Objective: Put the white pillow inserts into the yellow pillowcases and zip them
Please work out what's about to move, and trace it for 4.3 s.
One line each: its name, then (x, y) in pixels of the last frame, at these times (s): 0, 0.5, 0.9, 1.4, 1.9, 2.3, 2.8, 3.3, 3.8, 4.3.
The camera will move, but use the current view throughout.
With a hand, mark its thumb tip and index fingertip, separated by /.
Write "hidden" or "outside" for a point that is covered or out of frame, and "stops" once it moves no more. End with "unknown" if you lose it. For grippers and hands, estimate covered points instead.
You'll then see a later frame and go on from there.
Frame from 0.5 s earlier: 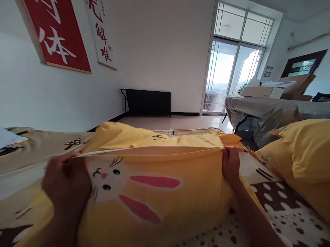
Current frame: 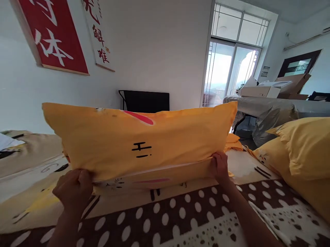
right hand: (214, 159)/(211, 158) (218, 161)/(215, 164) (214, 162)/(215, 164) (218, 164)/(217, 167) (216, 162)/(217, 160) (215, 161)/(218, 158) (215, 162)/(216, 159) (218, 162)/(214, 161) (216, 159)/(214, 161) (215, 159)/(212, 158)

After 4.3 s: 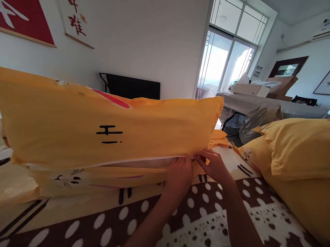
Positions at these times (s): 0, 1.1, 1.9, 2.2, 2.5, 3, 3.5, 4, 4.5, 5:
yellow bunny pillow: (116, 141) (116, 141) (119, 141) (119, 141) (122, 141) (121, 145) (124, 148) (127, 146) (131, 149) (135, 150)
left hand: (188, 162)/(189, 164) (171, 163)/(174, 164) (167, 163)/(169, 161) (154, 166)/(159, 161) (134, 171)/(139, 170) (125, 182)/(135, 179) (117, 178)/(123, 176) (116, 174)/(120, 173) (85, 174)/(92, 175) (89, 177)/(96, 176)
right hand: (198, 159)/(193, 158) (188, 158)/(186, 162) (189, 160)/(183, 161) (188, 160)/(183, 161) (188, 160)/(184, 163) (137, 172)/(135, 175) (138, 172)/(133, 175) (131, 171)/(125, 171) (124, 172)/(119, 169) (127, 170)/(122, 167)

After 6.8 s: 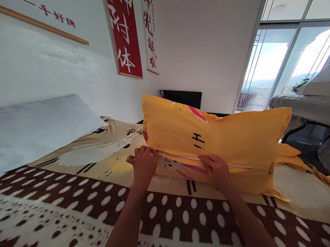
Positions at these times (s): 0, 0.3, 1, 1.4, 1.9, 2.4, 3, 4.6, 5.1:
yellow bunny pillow: (206, 147) (206, 147) (208, 147) (208, 147) (206, 147) (206, 147) (203, 147) (187, 145) (191, 157)
left hand: (154, 151)/(153, 154) (154, 151)/(153, 154) (155, 152)/(153, 155) (153, 151)/(152, 153) (159, 153)/(160, 151) (158, 154)/(156, 160) (150, 152)/(150, 163) unknown
right hand: (204, 161)/(199, 158) (203, 162)/(199, 158) (203, 162)/(199, 158) (203, 162)/(198, 159) (205, 170)/(198, 159) (209, 166)/(206, 167) (222, 172)/(216, 175) (285, 191)/(280, 181) outside

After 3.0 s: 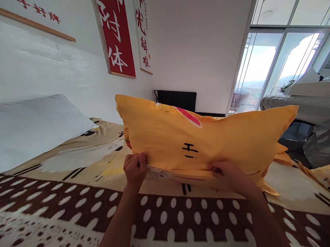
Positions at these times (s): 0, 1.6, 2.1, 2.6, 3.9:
yellow bunny pillow: (197, 148) (181, 146) (184, 158) (197, 203) (197, 200)
right hand: (216, 171)/(210, 175) (274, 186)/(269, 177) outside/(319, 145) (250, 163)/(252, 169) (255, 166)/(248, 160)

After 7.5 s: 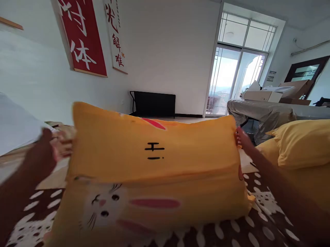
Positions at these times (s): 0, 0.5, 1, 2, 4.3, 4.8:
yellow bunny pillow: (157, 175) (164, 174) (167, 174) (166, 178) (163, 177) (171, 175)
right hand: (237, 128)/(233, 135) (226, 165)/(221, 169) (226, 163)/(224, 156) (215, 155)/(213, 149) (222, 132)/(221, 131) (176, 139)/(176, 138)

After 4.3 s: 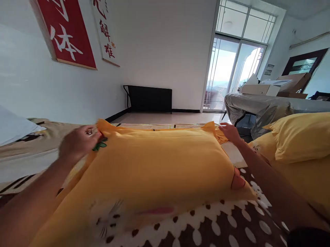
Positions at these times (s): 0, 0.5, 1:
yellow bunny pillow: (157, 175) (166, 172) (167, 169)
left hand: (103, 130)/(95, 128) (158, 137)/(160, 139) (166, 139)/(167, 140)
right hand: (219, 127)/(219, 125) (171, 135)/(171, 134) (168, 138)/(168, 141)

